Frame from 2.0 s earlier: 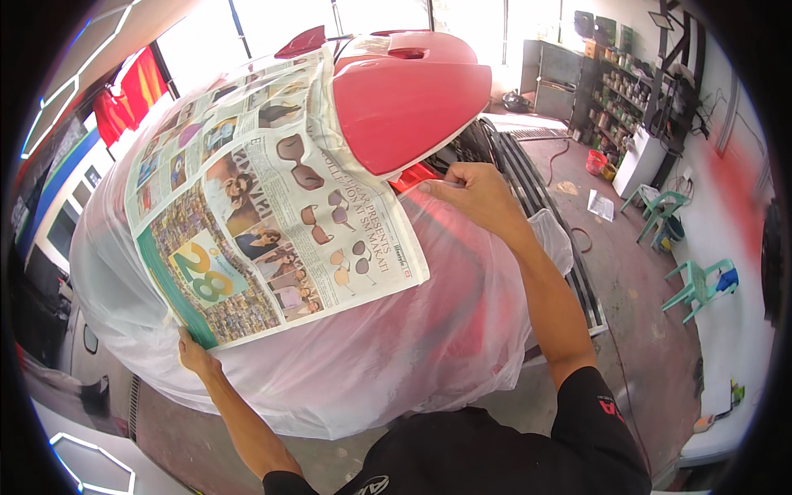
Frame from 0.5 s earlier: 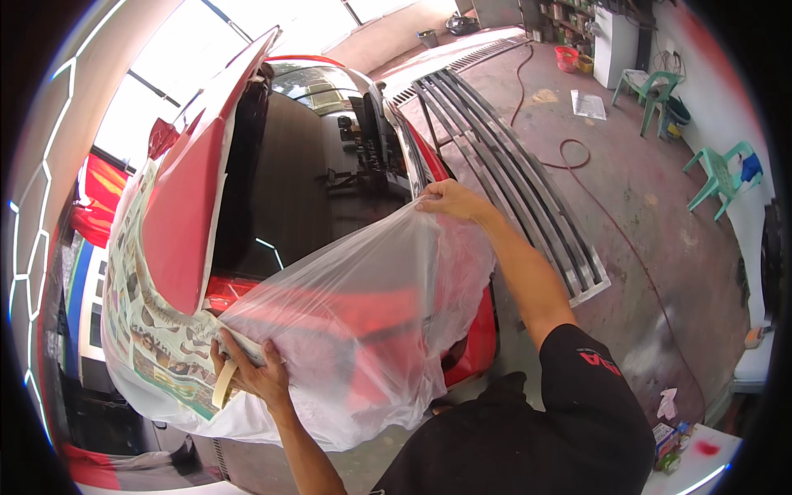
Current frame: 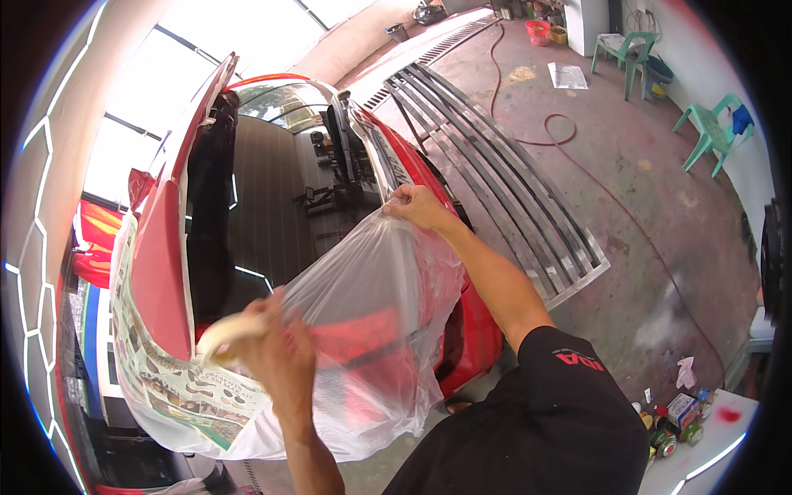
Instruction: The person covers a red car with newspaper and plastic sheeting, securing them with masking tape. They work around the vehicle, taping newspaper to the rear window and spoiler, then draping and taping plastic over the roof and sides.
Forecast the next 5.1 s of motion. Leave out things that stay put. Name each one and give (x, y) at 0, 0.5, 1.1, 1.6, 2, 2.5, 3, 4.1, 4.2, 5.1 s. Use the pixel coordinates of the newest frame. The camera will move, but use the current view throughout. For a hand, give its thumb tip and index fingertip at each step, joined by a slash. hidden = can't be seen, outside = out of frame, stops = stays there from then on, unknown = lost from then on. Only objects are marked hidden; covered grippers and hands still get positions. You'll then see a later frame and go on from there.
translucent plastic sheet: (365, 328) (359, 333) (363, 338) (326, 333) (340, 343) (353, 341) (353, 341) (312, 414) (313, 412) (365, 344)
roll of masking tape: (233, 339) (302, 247) (309, 242) (380, 323) (357, 438) (394, 414) (398, 427) (408, 457) (405, 468) (510, 404)
left hand: (297, 317)/(274, 296) (341, 270)/(335, 249) (337, 251)/(331, 216) (411, 340)/(413, 324) (398, 432)/(380, 425) (431, 414)/(420, 396) (427, 428)/(409, 415) (399, 438)/(404, 436) (412, 447)/(412, 447) (540, 394)/(529, 398)
right hand: (384, 210)/(390, 203) (352, 231)/(350, 225) (343, 238)/(342, 234) (349, 215)/(354, 216) (353, 211)/(371, 194) (403, 361)/(405, 340) (458, 395)/(452, 377) (495, 344)/(496, 346) (499, 342)/(498, 346) (626, 399)/(619, 393)

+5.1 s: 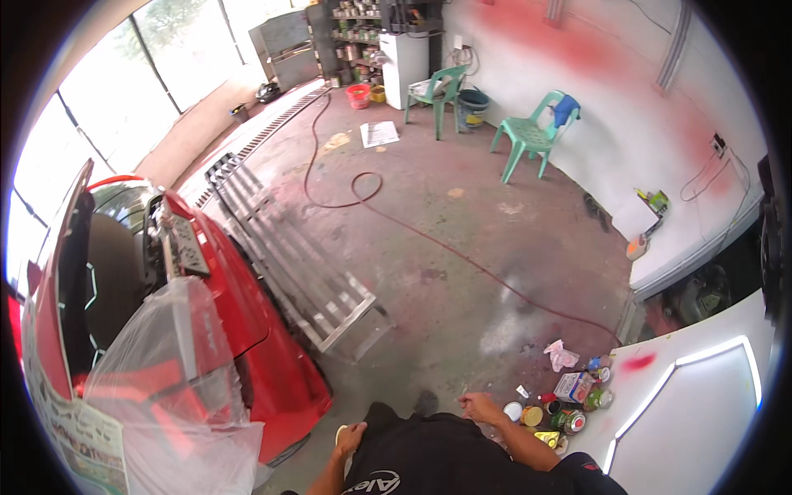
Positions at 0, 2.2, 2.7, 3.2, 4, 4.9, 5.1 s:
roll of masking tape: (343, 437) hidden hidden (393, 76) (392, 93) hidden hidden
black-and-white newspaper sheet: (427, 88) (421, 33) (425, 48) (409, 39) (403, 70) (379, 87) (357, 86)
left hand: (366, 422)/(364, 428) (350, 112)/(354, 121) (420, 131)/(428, 137) (401, 67)/(398, 75) (395, 84)/(394, 89) (393, 132)/(391, 145) (381, 156)/(381, 172)
right hand: (465, 404)/(458, 401) (451, 74)/(452, 75) (463, 100)/(462, 102) (408, 75)/(410, 77) (387, 74)/(376, 70) (352, 107)/(352, 114) (336, 110)/(337, 116)

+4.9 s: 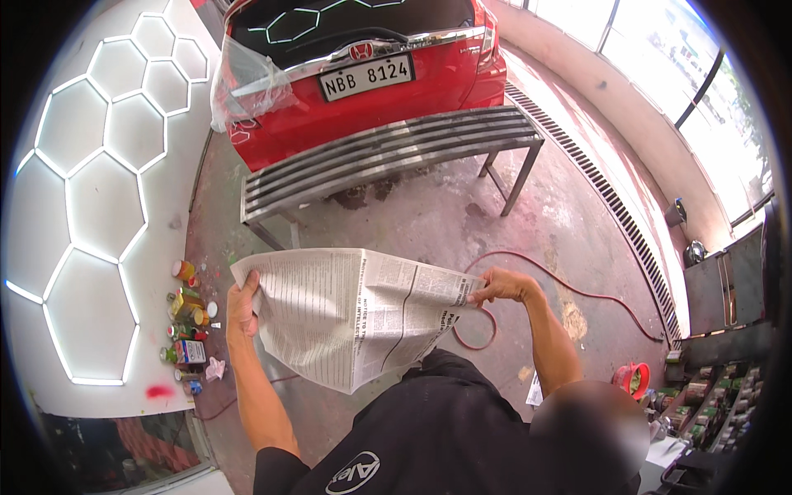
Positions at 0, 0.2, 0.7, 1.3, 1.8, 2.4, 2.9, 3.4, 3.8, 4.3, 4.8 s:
roll of masking tape: hidden hidden (341, 193) (371, 164) (401, 160) hidden hidden (382, 60) (350, 59) (323, 21) outside
black-and-white newspaper sheet: (353, 312) (352, 277) (401, 197) (434, 135) (425, 151) (450, 149) (477, 136) (453, 117) (407, 86) (356, 50) (366, 39)
left hand: (253, 272)/(260, 269) (256, 250)/(260, 251) (371, 200)/(358, 195) (396, 187)/(392, 179) (418, 173)/(405, 178) (444, 125)/(449, 157) (437, 116)/(434, 130) (431, 103)/(417, 54) (363, 62)/(370, 63) (347, 17)/(344, 26) (304, 15)/(308, 24)
right hand: (469, 299)/(467, 298) (461, 264)/(458, 266) (425, 179)/(420, 183) (437, 120)/(437, 126) (419, 146)/(425, 159) (446, 170)/(445, 167) (527, 137)/(528, 142) (508, 101)/(502, 90) (486, 81)/(492, 75) (353, 9)/outside (386, 32)/(398, 17)

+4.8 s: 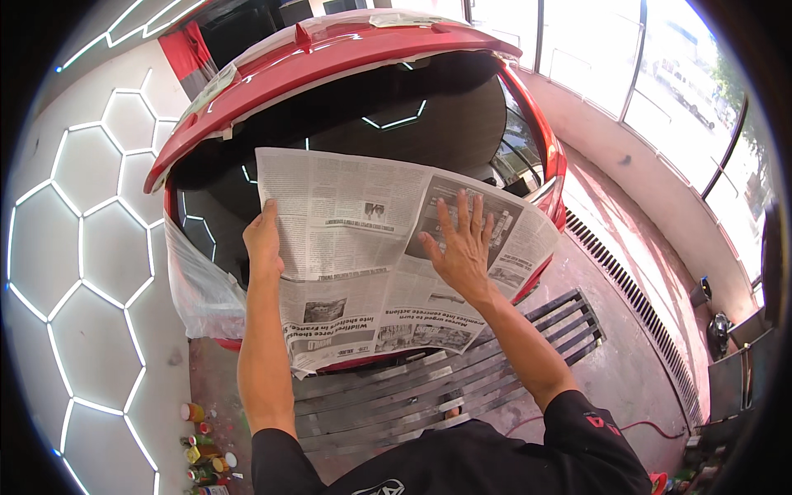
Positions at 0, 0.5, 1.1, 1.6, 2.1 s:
roll of masking tape: (376, 195) (440, 125) (363, 174) (395, 142) (391, 141)
black-and-white newspaper sheet: (390, 257) (376, 227) (408, 217) (424, 215) (426, 216)
left hand: (270, 199)/(283, 208) (478, 179)/(483, 142) (384, 199)/(397, 158) (401, 166)/(408, 120) (397, 165)/(408, 122)
right hand: (423, 239)/(442, 202) (354, 221)/(362, 178) (415, 206)/(437, 169) (414, 165)/(421, 143) (410, 161)/(414, 153)

